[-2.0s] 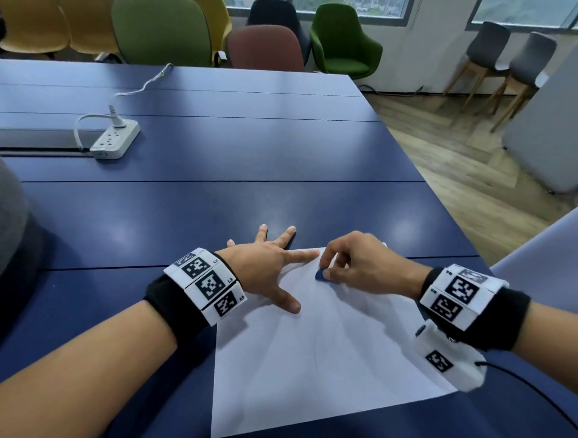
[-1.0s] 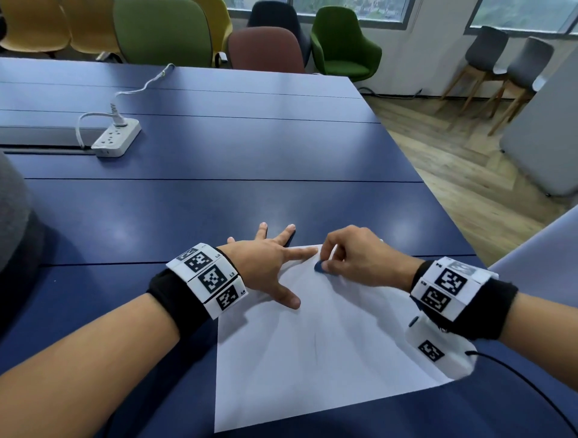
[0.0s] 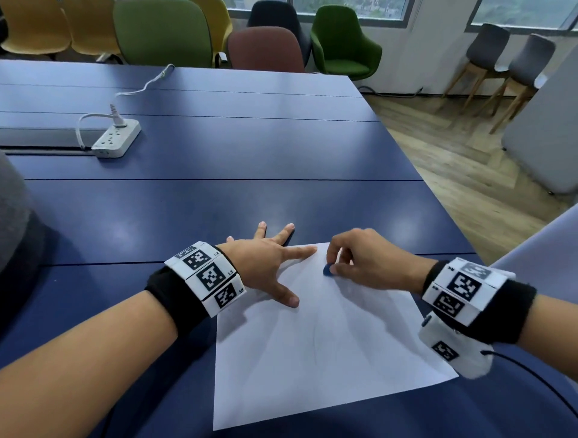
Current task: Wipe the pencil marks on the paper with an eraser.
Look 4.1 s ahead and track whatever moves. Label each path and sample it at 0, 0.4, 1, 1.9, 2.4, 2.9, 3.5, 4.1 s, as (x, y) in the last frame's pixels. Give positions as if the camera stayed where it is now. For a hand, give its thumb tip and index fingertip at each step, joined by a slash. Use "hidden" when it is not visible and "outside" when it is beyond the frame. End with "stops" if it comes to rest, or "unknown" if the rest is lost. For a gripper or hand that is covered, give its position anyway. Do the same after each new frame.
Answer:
small blue eraser: (328, 270) (319, 284) (313, 305) (313, 344) (317, 335) (318, 332) (318, 263) (314, 327)
right hand: (328, 268)/(330, 268) (321, 284)/(323, 281) (314, 302)/(313, 300) (320, 339)/(313, 339) (324, 331)/(319, 329) (321, 327)/(317, 325) (318, 262)/(319, 259) (317, 324)/(316, 321)

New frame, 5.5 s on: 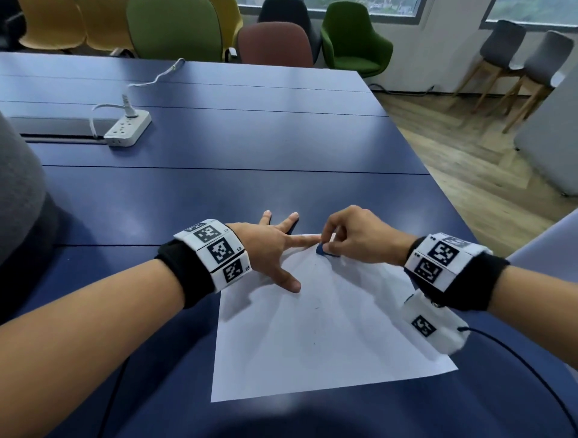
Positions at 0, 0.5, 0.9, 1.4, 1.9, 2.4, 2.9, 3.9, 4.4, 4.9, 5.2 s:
small blue eraser: (321, 249) (310, 308) (313, 309) (316, 299) (323, 328) (326, 323) (343, 328) (377, 357) stops
left hand: (301, 294)/(324, 236) (300, 294)/(320, 236) (300, 293)/(319, 237) (300, 293)/(319, 237) (299, 292)/(318, 237) (300, 292)/(320, 237) (300, 293)/(321, 238) (376, 420)/(368, 325) (368, 411)/(343, 314) (374, 317)/(358, 258) (307, 314)/(252, 253)
right hand: (321, 249)/(323, 248) (312, 306)/(310, 302) (315, 305)/(313, 300) (320, 298)/(320, 295) (325, 323)/(323, 319) (327, 319)/(330, 318) (346, 322)/(344, 319) (370, 363)/(371, 366) (371, 366)/(373, 370) (370, 368)/(367, 351) (371, 364)/(371, 366)

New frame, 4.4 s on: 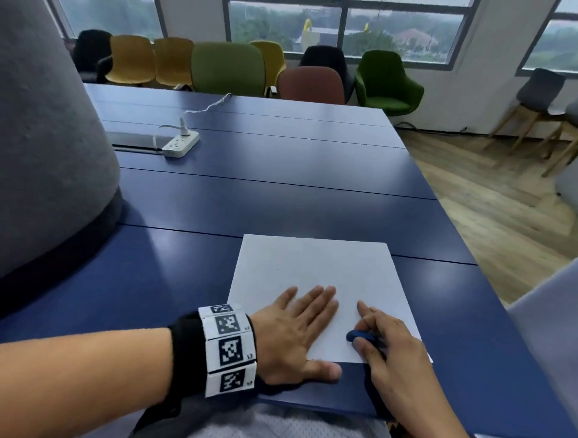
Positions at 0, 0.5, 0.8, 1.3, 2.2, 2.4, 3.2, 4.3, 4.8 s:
small blue eraser: (359, 336) (357, 335) (356, 336) (356, 337) (355, 332) (353, 328) (331, 254) (348, 248) (335, 264)
left hand: (342, 373)/(334, 299) (362, 306)/(356, 259) (301, 288)/(265, 244) (286, 293)/(259, 248) (313, 267)/(334, 232) (305, 269)/(335, 238) (303, 273)/(337, 237) stops
right hand: (353, 346)/(352, 344) (353, 347)/(348, 325) (353, 343)/(351, 339) (353, 344)/(350, 339) (351, 331)/(346, 322) (346, 323)/(345, 320) (334, 251)/(334, 253) (350, 246)/(352, 249) (342, 259)/(340, 261)

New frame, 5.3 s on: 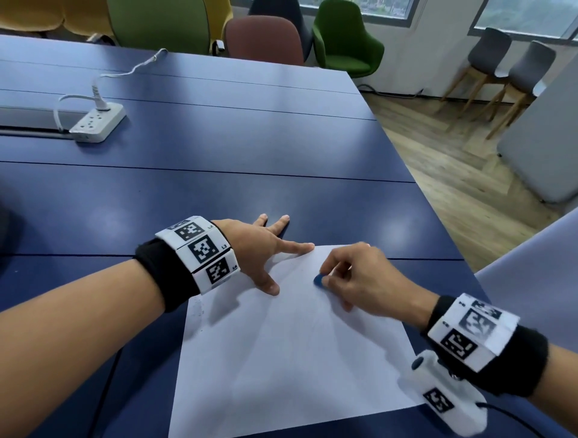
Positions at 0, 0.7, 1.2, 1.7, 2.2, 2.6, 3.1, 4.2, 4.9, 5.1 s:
small blue eraser: (320, 281) (315, 306) (321, 292) (320, 291) (309, 329) (319, 311) (312, 373) (279, 387) (309, 377) (322, 361)
right hand: (325, 276)/(326, 280) (322, 299)/(320, 301) (326, 290)/(325, 291) (326, 287)/(321, 288) (313, 321)/(307, 322) (321, 308)/(317, 307) (313, 364)/(304, 363) (285, 379)/(275, 375) (315, 368)/(304, 365) (328, 357)/(318, 354)

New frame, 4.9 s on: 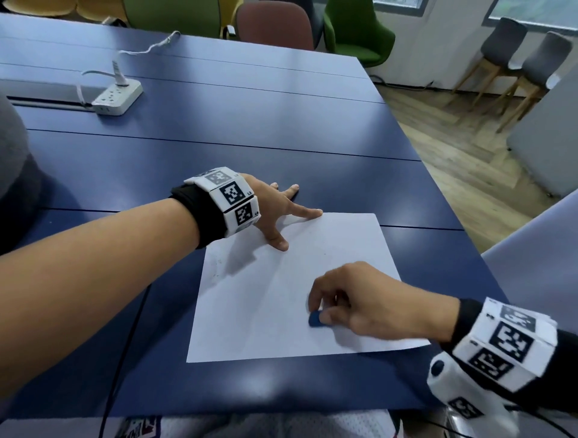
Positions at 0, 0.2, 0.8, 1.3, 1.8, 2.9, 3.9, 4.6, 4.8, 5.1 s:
small blue eraser: (316, 319) (328, 306) (333, 233) (332, 243) (334, 274) (330, 287) (342, 295) (318, 303) (314, 279) (345, 302)
right hand: (321, 311)/(312, 308) (334, 303)/(325, 300) (341, 230)/(336, 231) (339, 242)/(334, 242) (340, 270)/(335, 270) (337, 282)/(333, 283) (351, 293)/(346, 294) (324, 300)/(314, 299) (321, 276)/(311, 277) (351, 300)/(344, 297)

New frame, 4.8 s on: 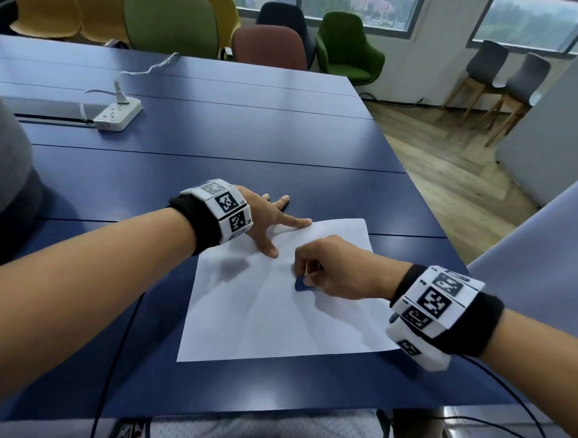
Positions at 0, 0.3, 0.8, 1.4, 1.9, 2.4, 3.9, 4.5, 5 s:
small blue eraser: (302, 284) (331, 304) (375, 329) (373, 331) (374, 331) (376, 332) (376, 331) (376, 331) (386, 241)
left hand: (277, 259)/(308, 219) (277, 258)/(309, 218) (277, 255)/(304, 216) (261, 247)/(291, 217) (352, 375)/(360, 304) (340, 389)/(350, 312) (318, 305)/(310, 249) (322, 266)/(309, 232) (313, 295)/(318, 235)
right hand: (309, 281)/(299, 281) (337, 302)/(330, 300) (378, 335)/(370, 330) (375, 334)/(370, 319) (374, 331)/(376, 304) (374, 332)/(371, 318) (377, 331)/(373, 327) (372, 332)/(373, 328) (379, 243)/(382, 240)

